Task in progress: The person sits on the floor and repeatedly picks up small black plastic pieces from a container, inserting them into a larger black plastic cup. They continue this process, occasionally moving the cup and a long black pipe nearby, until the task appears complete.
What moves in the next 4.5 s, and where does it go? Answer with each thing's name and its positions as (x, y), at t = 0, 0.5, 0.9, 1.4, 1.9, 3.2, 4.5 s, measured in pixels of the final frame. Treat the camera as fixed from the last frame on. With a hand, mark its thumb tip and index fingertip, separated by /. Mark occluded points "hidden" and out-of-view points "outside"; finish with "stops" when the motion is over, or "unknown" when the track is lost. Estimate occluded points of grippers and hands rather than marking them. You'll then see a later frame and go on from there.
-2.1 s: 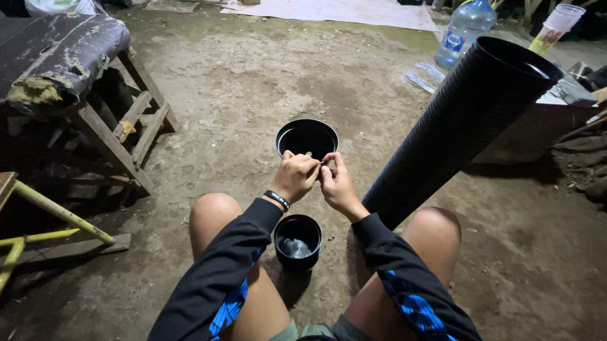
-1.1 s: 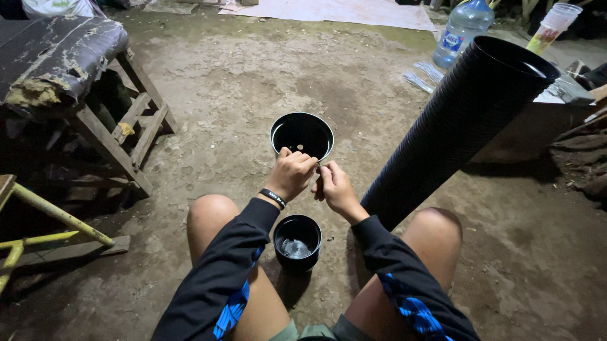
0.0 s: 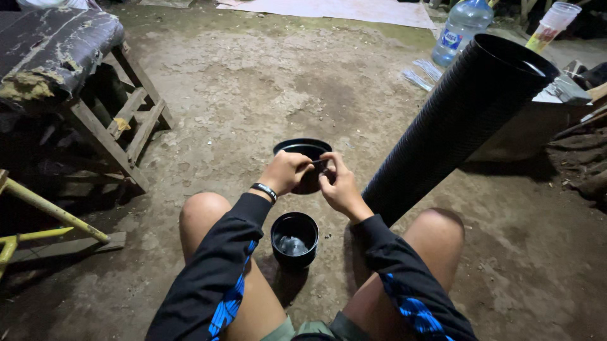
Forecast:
black plastic plant pot: (303, 163) (313, 159) (319, 162) (309, 140) (313, 143) (313, 145) (305, 148)
small thin trimming blade: (320, 162) (336, 169) (348, 166) (325, 168) (323, 165) (324, 164) (318, 162)
left hand: (312, 167)/(310, 164) (284, 155)/(296, 141) (291, 170)/(292, 162) (317, 170)/(315, 167) (315, 168)/(315, 164) (316, 169)/(314, 166) (312, 163)/(311, 162)
right hand: (323, 175)/(324, 161) (327, 172)/(333, 165) (344, 170)/(345, 163) (320, 169)/(321, 161) (323, 169)/(324, 163) (322, 168)/(324, 161) (318, 176)/(322, 150)

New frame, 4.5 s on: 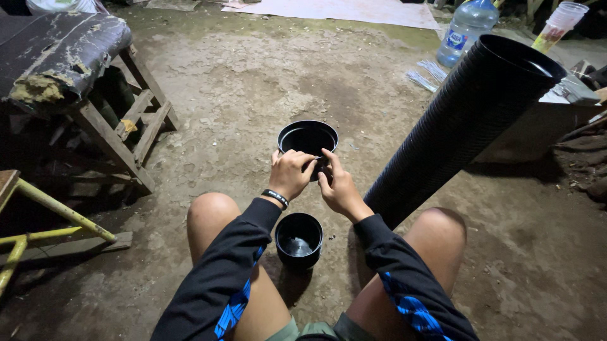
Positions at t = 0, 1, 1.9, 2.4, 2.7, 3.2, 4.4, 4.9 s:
black plastic plant pot: (307, 147) (309, 145) (311, 139) (311, 133) (310, 128) (313, 141) (517, 57) (517, 57)
small thin trimming blade: (321, 161) (321, 160) (321, 161) (321, 162) (321, 166) (346, 172) hidden hidden
left hand: (314, 162)/(313, 161) (315, 163)/(315, 160) (316, 163)/(315, 163) (317, 162)/(317, 161) (311, 159)/(313, 159) (317, 158)/(317, 155) (308, 254)/(308, 255) (309, 256)/(303, 257)
right hand: (320, 175)/(324, 149) (322, 173)/(323, 150) (322, 171)/(324, 156) (323, 168)/(331, 151) (322, 162)/(319, 167) (341, 173)/(344, 155) (370, 162)/(372, 151) (353, 182)/(354, 174)

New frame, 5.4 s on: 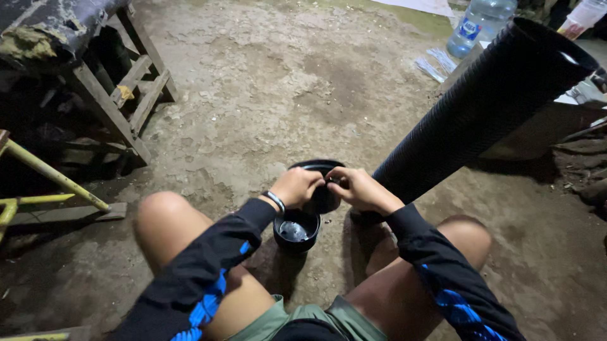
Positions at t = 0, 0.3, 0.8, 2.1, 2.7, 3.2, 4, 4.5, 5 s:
black plastic plant pot: (317, 186) (320, 174) (319, 168) (315, 154) (314, 155) (314, 154) (314, 153) (310, 130) (315, 124)
left hand: (323, 183)/(320, 183) (316, 164)/(315, 160) (320, 149)/(319, 145) (322, 153)/(319, 151) (322, 151)/(319, 148) (322, 151)/(319, 148) (322, 151)/(319, 148) (324, 153)/(320, 155) (327, 157)/(323, 156)
right hand: (330, 187)/(329, 176) (337, 166)/(338, 165) (332, 158)/(335, 137) (329, 160)/(332, 139) (328, 160)/(333, 137) (328, 158)/(332, 136) (327, 158)/(331, 137) (327, 158)/(331, 143) (328, 157)/(332, 147)

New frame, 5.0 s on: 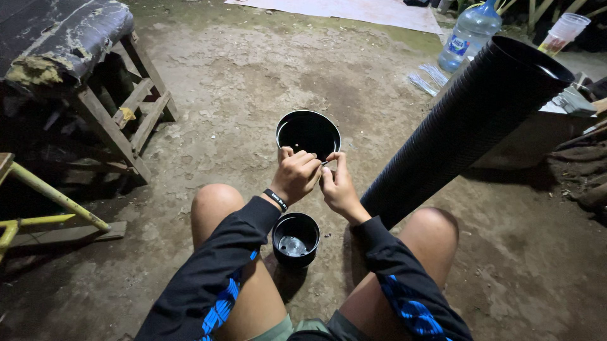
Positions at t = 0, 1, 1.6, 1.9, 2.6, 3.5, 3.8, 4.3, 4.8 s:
black plastic plant pot: (308, 138) (306, 137) (291, 137) (309, 169) (317, 173) (298, 165) (300, 170) (301, 169) (297, 163)
small thin trimming blade: (324, 164) (325, 168) (325, 168) (325, 173) (343, 179) (319, 178) (319, 177) (321, 175) (317, 171)
left hand: (322, 170)/(318, 169) (320, 166)/(315, 168) (309, 154)/(306, 155) (318, 175)/(315, 172) (284, 170)/(291, 163) (317, 184)/(309, 182) (315, 183)/(312, 178) (315, 180)/(313, 176) (314, 169)/(310, 167)
right hand: (323, 169)/(327, 160) (329, 166)/(320, 171) (325, 173)/(328, 172) (323, 174)/(322, 167) (341, 184)/(342, 179) (318, 181)/(320, 173) (321, 179)/(322, 172) (321, 177)/(324, 169) (321, 181)/(324, 154)

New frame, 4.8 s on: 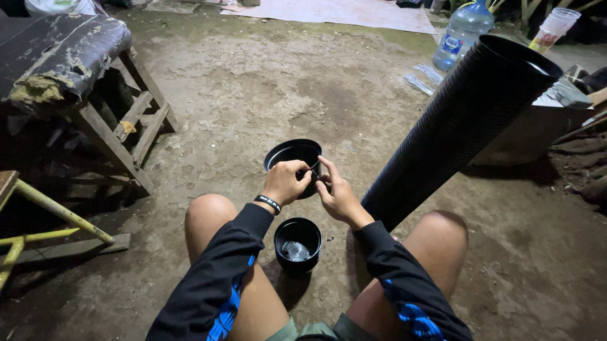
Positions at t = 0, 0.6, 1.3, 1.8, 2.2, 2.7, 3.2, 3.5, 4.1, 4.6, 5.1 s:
black plastic plant pot: (294, 167) (293, 166) (292, 162) (295, 158) (298, 154) (296, 139) (297, 142) (294, 161) (312, 169) (300, 155) (310, 148)
small thin trimming blade: (315, 173) (315, 174) (314, 174) (316, 173) (317, 172) (316, 173) (318, 172) (324, 178) (333, 178) (340, 174) (322, 171)
left hand: (311, 171)/(308, 170) (310, 172)/(307, 170) (311, 174)/(307, 173) (314, 175)/(312, 172) (315, 175)/(314, 173) (312, 173)/(308, 174) (312, 170)/(309, 169) (307, 169)/(305, 167) (281, 167)/(291, 155) (302, 173)/(307, 171) (317, 174)/(312, 171)
right hand: (319, 183)/(321, 157) (317, 185)/(316, 157) (317, 183)/(315, 165) (318, 179)/(317, 166) (317, 176)/(317, 167) (316, 175)/(318, 174) (317, 178)/(319, 181) (320, 181)/(322, 168) (324, 183)/(332, 175) (331, 174)/(334, 156) (322, 173)/(324, 166)

